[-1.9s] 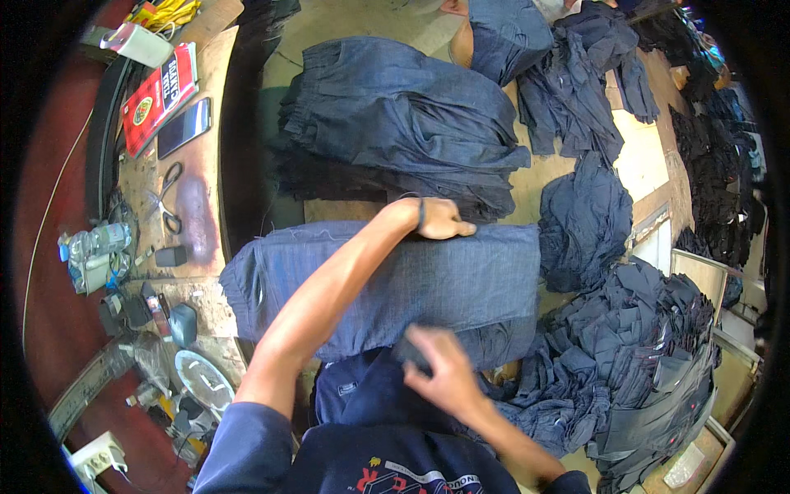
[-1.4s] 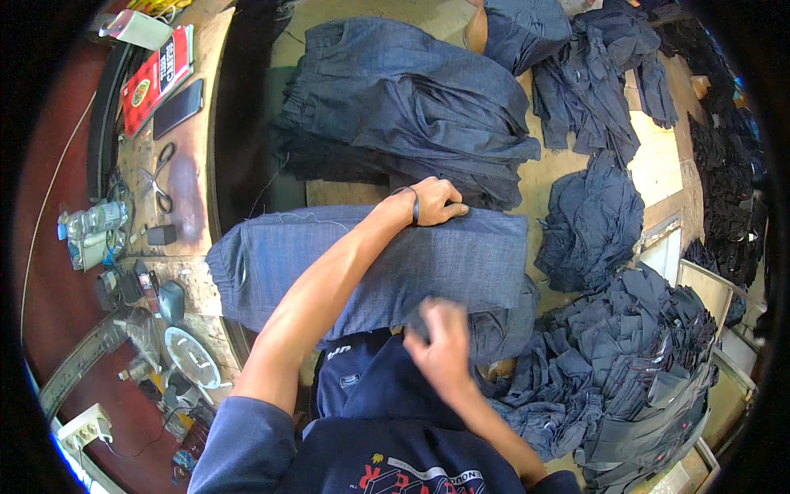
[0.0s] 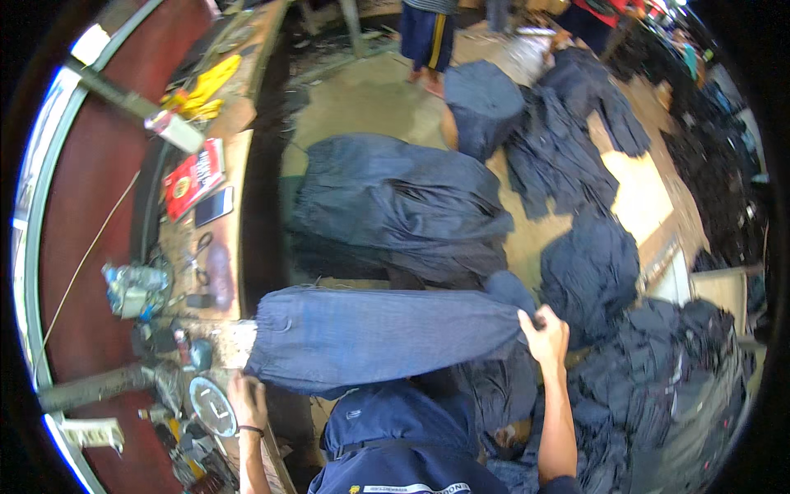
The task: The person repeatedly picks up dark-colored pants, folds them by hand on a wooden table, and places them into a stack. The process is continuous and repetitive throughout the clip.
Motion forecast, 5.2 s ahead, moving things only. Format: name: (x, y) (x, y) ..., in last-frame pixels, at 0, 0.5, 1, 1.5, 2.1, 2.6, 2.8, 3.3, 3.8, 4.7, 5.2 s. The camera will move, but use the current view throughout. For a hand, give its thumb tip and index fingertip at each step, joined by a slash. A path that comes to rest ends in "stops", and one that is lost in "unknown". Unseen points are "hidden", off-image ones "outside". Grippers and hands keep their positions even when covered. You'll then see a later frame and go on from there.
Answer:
dark blue denim pants: (385, 333) (398, 332) (533, 308) (566, 171) (399, 192) stops
dark blue denim pants: (496, 389) (496, 389) (496, 389) (496, 389) (496, 389) (497, 359) (523, 363) (434, 342) (337, 329) (323, 339) (366, 335)
left hand: (264, 384)/(256, 376) (305, 388)/(296, 384) (466, 389)/(463, 376) (467, 193)/(459, 189) (412, 376)/(442, 383) (546, 413)/(567, 421) (519, 426)/(510, 393) (394, 380)/(385, 372) (321, 329)/(333, 327) (254, 343)/(261, 328) (335, 342)/(303, 319)
right hand: (507, 312)/(524, 320) (529, 296)/(551, 304) (646, 286)/(658, 295) (678, 143)/(691, 143) (466, 370)/(473, 379) (511, 377)/(510, 383) (512, 421)/(510, 426) (467, 301)/(473, 286) (341, 339)/(354, 338) (328, 397)/(351, 378) (512, 288)/(531, 294)

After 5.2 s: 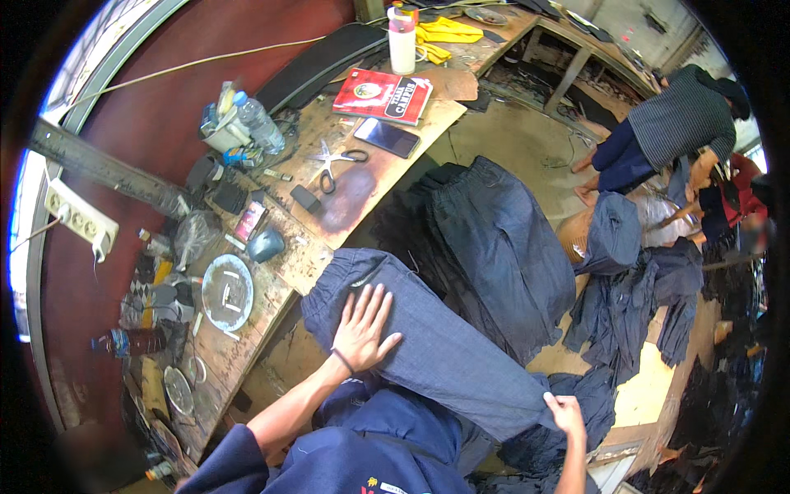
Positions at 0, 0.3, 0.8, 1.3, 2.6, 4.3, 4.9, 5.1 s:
dark blue denim pants: (426, 348) (409, 335) (410, 329) (418, 343) (422, 361) (425, 347) stops
small dark sanding block: hidden hidden hidden hidden (415, 274) (369, 385) (379, 382) (405, 372)
left hand: (397, 334)/(386, 294) (298, 336)/(307, 339) (310, 365)/(324, 365) (335, 343)/(343, 364) (338, 364)/(337, 359) (454, 337)/(447, 328) (498, 337)/(485, 331) (496, 337)/(483, 332)
right hand: (541, 394)/(547, 407) (522, 363)/(541, 349) (355, 366)/(358, 330) (390, 297)/(404, 256) (406, 283)/(423, 258) (354, 390)/(409, 373) (378, 389)/(398, 366) (382, 388)/(403, 368)

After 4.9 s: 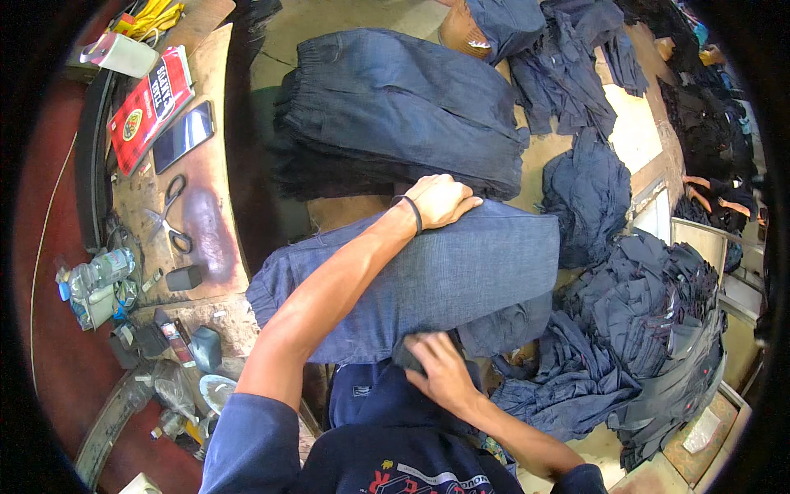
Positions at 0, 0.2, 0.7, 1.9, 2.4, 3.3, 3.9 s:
dark blue denim pants: (413, 282) (414, 280) (423, 276) (405, 263) (403, 247) (458, 69) (410, 96)
dark blue denim pants: (506, 329) (506, 329) (506, 329) (506, 329) (506, 329) (506, 329) (517, 292)
small dark sanding block: (410, 354) (422, 323) (446, 331) hidden hidden hidden hidden
left hand: (479, 202)/(460, 203) (478, 204)/(459, 206) (503, 201)/(485, 205) (297, 232)/(283, 228) (330, 342)/(303, 333) (381, 82)/(348, 74) (427, 274)/(417, 238)
right hand: (415, 359)/(411, 325) (417, 356)/(417, 324) (441, 337)/(448, 302) (548, 224)/(544, 205) (553, 248)/(556, 255) (627, 104)/(632, 98) (515, 282)/(524, 281)

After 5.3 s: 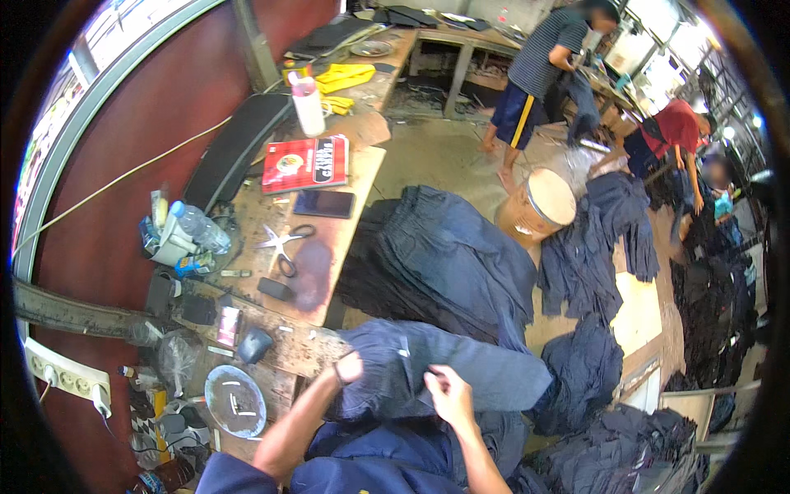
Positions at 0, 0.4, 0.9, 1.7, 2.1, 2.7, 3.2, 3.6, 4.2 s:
dark blue denim pants: (432, 368) (413, 366) (388, 362) (435, 370) (389, 375) (360, 380) (404, 374) (421, 374) (420, 378)
small dark sanding block: hidden hidden hidden hidden hidden hidden (394, 351) (384, 408) (403, 408)
left hand: (380, 365)/(387, 365) (406, 364)/(408, 356) (350, 337)/(350, 330) (369, 397)/(342, 384) (330, 409)/(335, 408) (341, 417)/(360, 428) (348, 414)/(363, 436) (342, 421)/(355, 439) (339, 425)/(345, 434)
right hand: (428, 375)/(432, 368) (484, 388)/(485, 393) (489, 357)/(493, 348) (549, 359)/(557, 360) (406, 371)/(401, 330) (389, 370)/(381, 336) (383, 377)/(382, 355) (388, 388)/(388, 363) (397, 419)/(401, 402)

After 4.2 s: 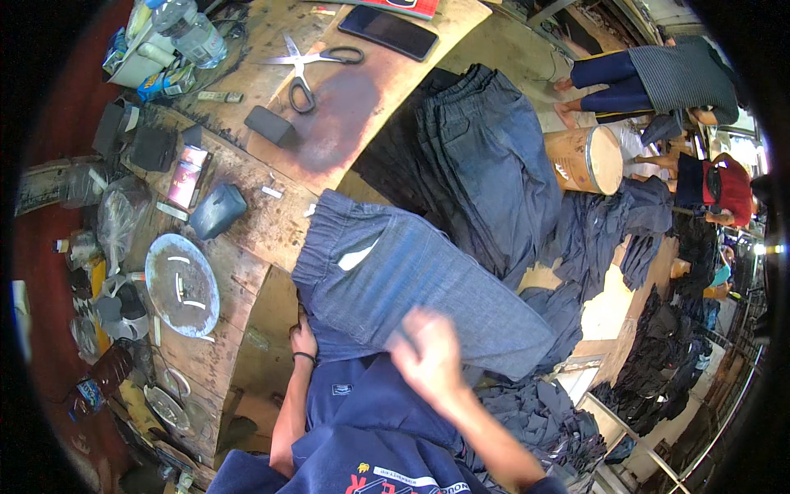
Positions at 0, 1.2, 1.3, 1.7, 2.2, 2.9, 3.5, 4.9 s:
dark blue denim pants: (413, 287) (406, 304) (398, 296) (391, 300) (376, 296) (379, 293) (394, 269) (433, 285)
small dark sanding block: (401, 340) (404, 348) (435, 311) (403, 372) (433, 341) (465, 342) (550, 352) hidden
left hand: (302, 313)/(305, 323) (510, 258)/(490, 250) (508, 258)/(489, 251) (519, 286)/(500, 277) (515, 275)/(497, 267) (524, 288)/(508, 281) (484, 235)/(461, 211) (373, 354)/(365, 341)
right hand: (389, 350)/(401, 331) (402, 350)/(419, 322) (407, 346)/(428, 321) (398, 368)/(439, 337) (413, 359)/(438, 336) (436, 358)/(458, 340) (536, 351)/(545, 333) (564, 373)/(564, 381)

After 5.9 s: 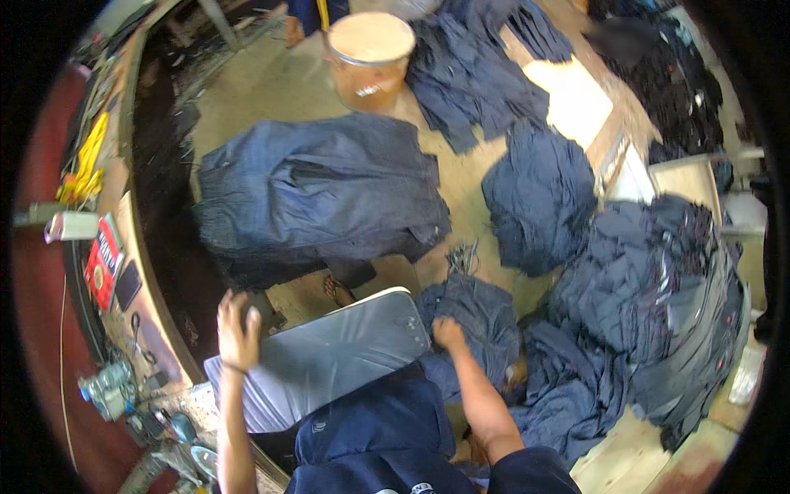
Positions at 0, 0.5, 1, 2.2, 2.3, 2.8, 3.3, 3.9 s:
dark blue denim pants: (475, 327) (462, 328) (466, 332) (360, 336) (346, 339) (295, 351) (290, 368) (315, 344)
left hand: (250, 311)/(242, 296) (391, 393)/(389, 376) (448, 360)/(434, 354) (331, 339)/(349, 334) (308, 330)/(324, 323) (230, 341)/(229, 329) (199, 407)/(189, 395) (265, 371)/(227, 361)
right hand: (436, 317)/(444, 321) (461, 331)/(463, 335) (471, 307)/(477, 309) (363, 386)/(377, 377) (343, 396)/(355, 390) (291, 435)/(307, 426) (369, 353)/(367, 317) (444, 262)/(461, 264)

